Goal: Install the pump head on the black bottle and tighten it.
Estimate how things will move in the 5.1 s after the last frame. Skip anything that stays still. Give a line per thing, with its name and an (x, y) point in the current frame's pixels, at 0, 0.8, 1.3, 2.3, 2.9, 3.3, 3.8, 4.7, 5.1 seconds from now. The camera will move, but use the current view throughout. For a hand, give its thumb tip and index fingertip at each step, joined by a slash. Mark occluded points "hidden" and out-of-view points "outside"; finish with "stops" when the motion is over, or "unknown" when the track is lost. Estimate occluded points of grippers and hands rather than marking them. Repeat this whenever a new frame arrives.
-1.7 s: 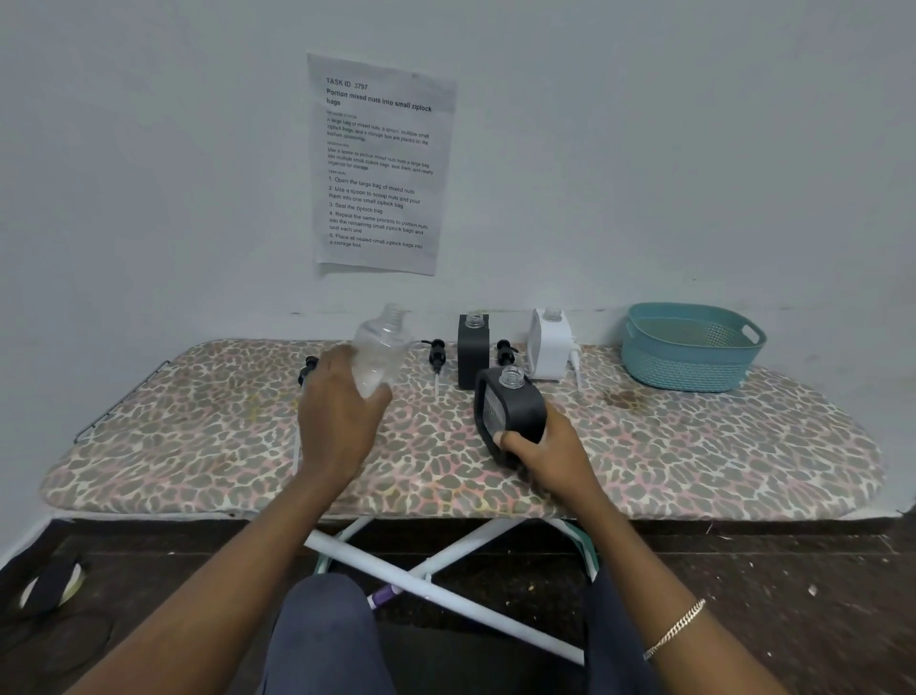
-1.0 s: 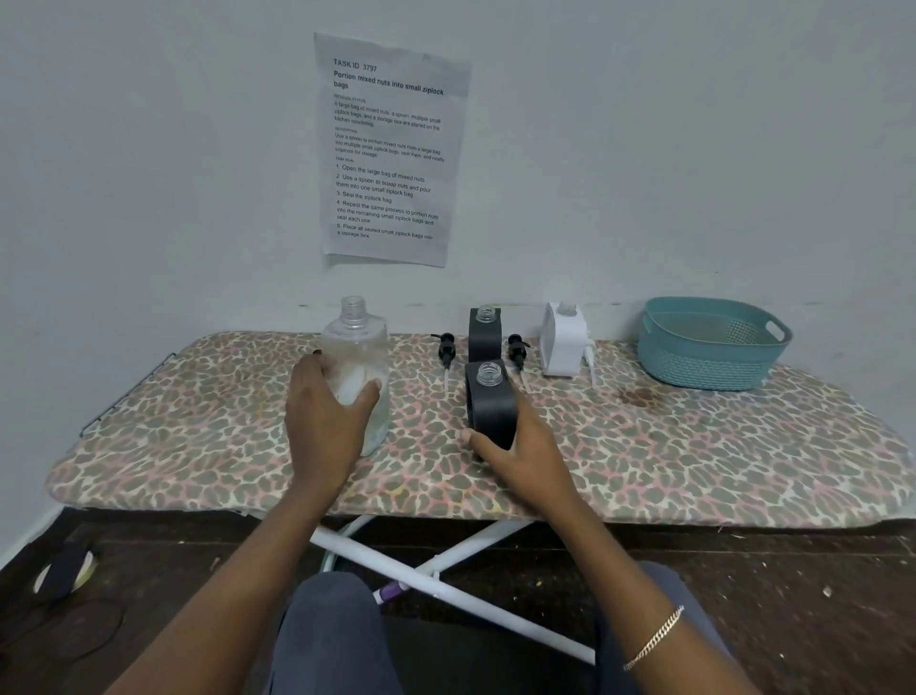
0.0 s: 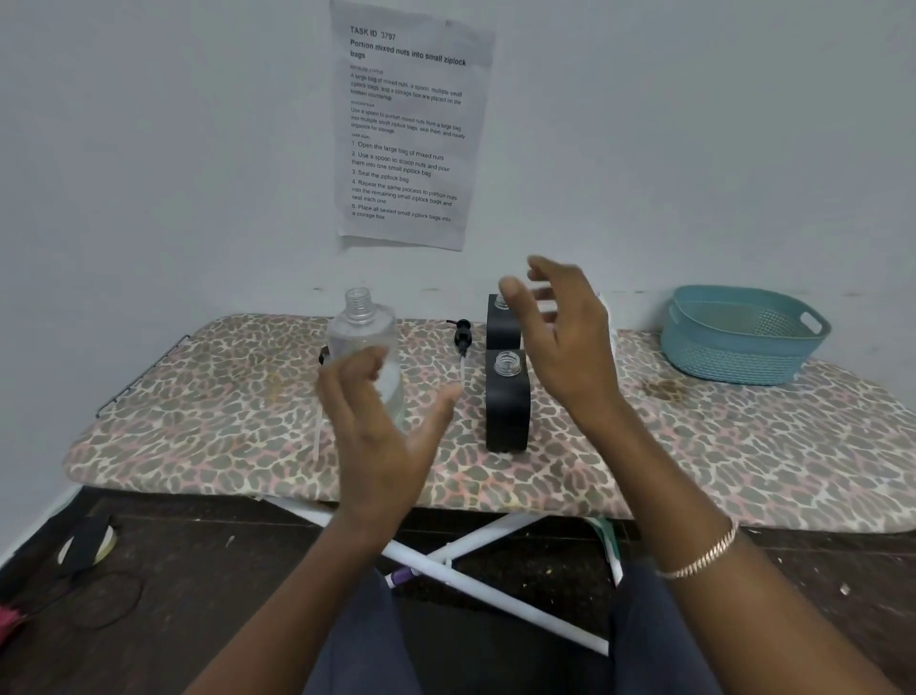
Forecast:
black pump head with short tube: (462, 338) (462, 338) (458, 334) (528, 290) (518, 349) (520, 359) (515, 352) stops
left hand: (453, 392)/(388, 353) (545, 423)/(493, 380) (538, 424)/(503, 391) (528, 439)/(506, 403) stops
right hand: (513, 282)/(529, 262) (438, 327)/(447, 320) (445, 337)/(452, 334) (522, 308)/(523, 289) (518, 363)/(510, 345) (512, 372)/(510, 354) (510, 366)/(506, 353) (513, 372)/(502, 350) (497, 372)/(500, 343)

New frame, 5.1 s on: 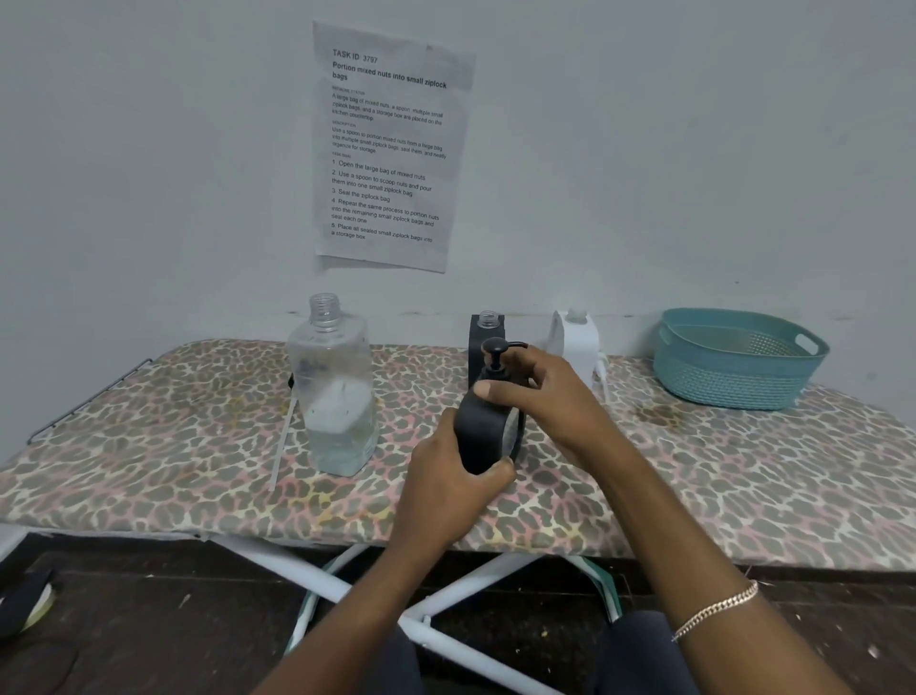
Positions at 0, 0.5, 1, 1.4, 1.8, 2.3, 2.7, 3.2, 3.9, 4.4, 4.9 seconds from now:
black square bottle: (488, 426) (488, 426) (488, 426) (487, 427) (481, 427) (476, 427) (483, 425) (499, 436) (553, 402) (727, 292) (771, 294)
black pump head with short tube: (495, 360) (497, 359) (497, 359) (498, 360) (499, 363) (501, 361) (500, 361) (502, 372) (575, 333) (754, 212) (796, 236)
left hand: (510, 459)/(488, 425) (510, 459)/(490, 424) (510, 460)/(489, 422) (510, 461)/(492, 420) (515, 456)/(488, 415) (496, 443)/(489, 430) (508, 456)/(484, 413) (493, 457)/(464, 417) (519, 398)/(519, 349) (680, 286)/(683, 262) (742, 286)/(712, 286)
right hand: (476, 385)/(481, 357) (486, 382)/(478, 355) (484, 384)/(480, 361) (488, 391)/(487, 367) (479, 379)/(500, 351) (475, 372)/(497, 352) (487, 382)/(500, 355) (528, 420)/(523, 374) (574, 386)/(573, 374) (749, 264)/(757, 264) (779, 276)/(805, 290)

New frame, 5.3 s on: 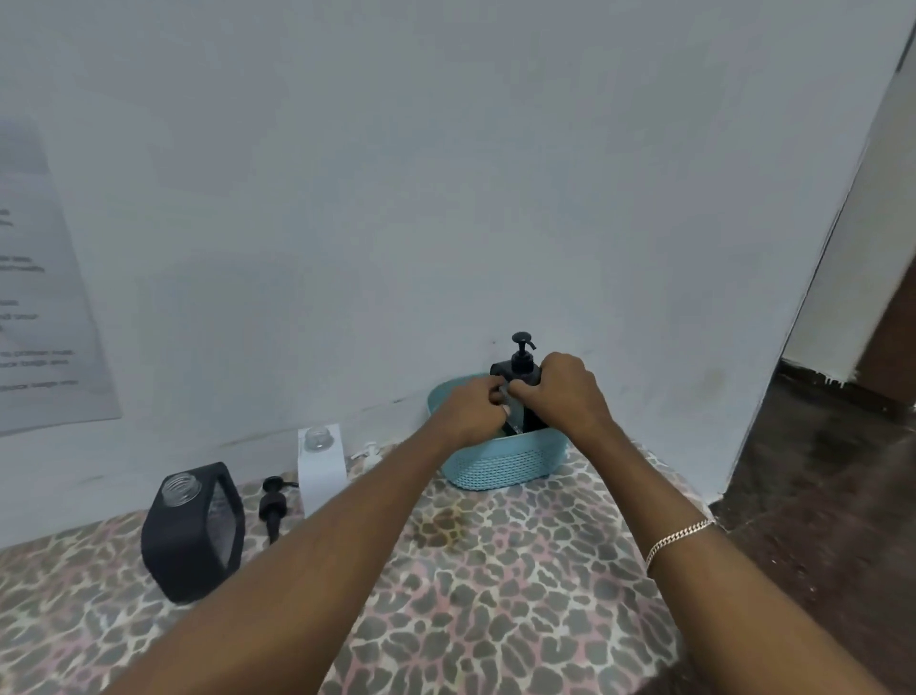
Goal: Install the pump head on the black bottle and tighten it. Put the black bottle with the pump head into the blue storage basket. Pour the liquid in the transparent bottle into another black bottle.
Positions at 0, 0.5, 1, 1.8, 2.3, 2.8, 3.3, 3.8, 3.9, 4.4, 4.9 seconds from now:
transparent plastic bottle: outside outside outside outside outside outside outside outside outside (31, 666) (56, 653)
black pump head with short tube: (522, 353) (531, 370) (535, 369) (526, 378) stops
black square bottle: (193, 532) (193, 532) (193, 532) (193, 532) (193, 532) (188, 524) (171, 596) (223, 605) (227, 606) (232, 611) (233, 613)
left hand: (498, 409)/(507, 395) (498, 426)/(510, 413) (511, 426)/(511, 412) (338, 521)/(314, 462) outside/(20, 615) outside outside outside outside outside outside/(37, 597)
right hand: (518, 387)/(549, 393) (532, 398)/(538, 396) (523, 406)/(542, 397) (387, 455)/(420, 422) (127, 573)/(210, 521) (140, 572)/(193, 545) (129, 659)/(164, 631) (183, 668)/(221, 618) (187, 671)/(224, 614) (207, 673)/(235, 609) (205, 671)/(230, 615)

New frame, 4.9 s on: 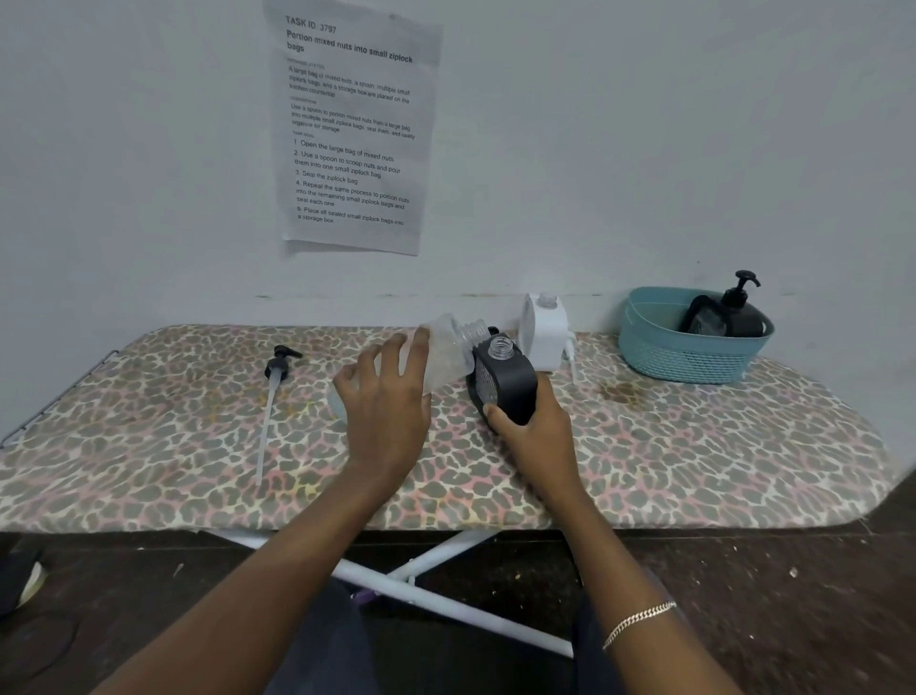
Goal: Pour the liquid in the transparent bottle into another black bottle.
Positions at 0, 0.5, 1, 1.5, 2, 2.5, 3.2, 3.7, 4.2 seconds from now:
transparent plastic bottle: (411, 370) (410, 363) (408, 358) (407, 354) (408, 350) (408, 345) stops
left hand: (418, 399)/(414, 332) (410, 394)/(423, 323) (402, 388)/(427, 319) (394, 381)/(428, 316) (389, 373)/(428, 314) (383, 364)/(430, 311) stops

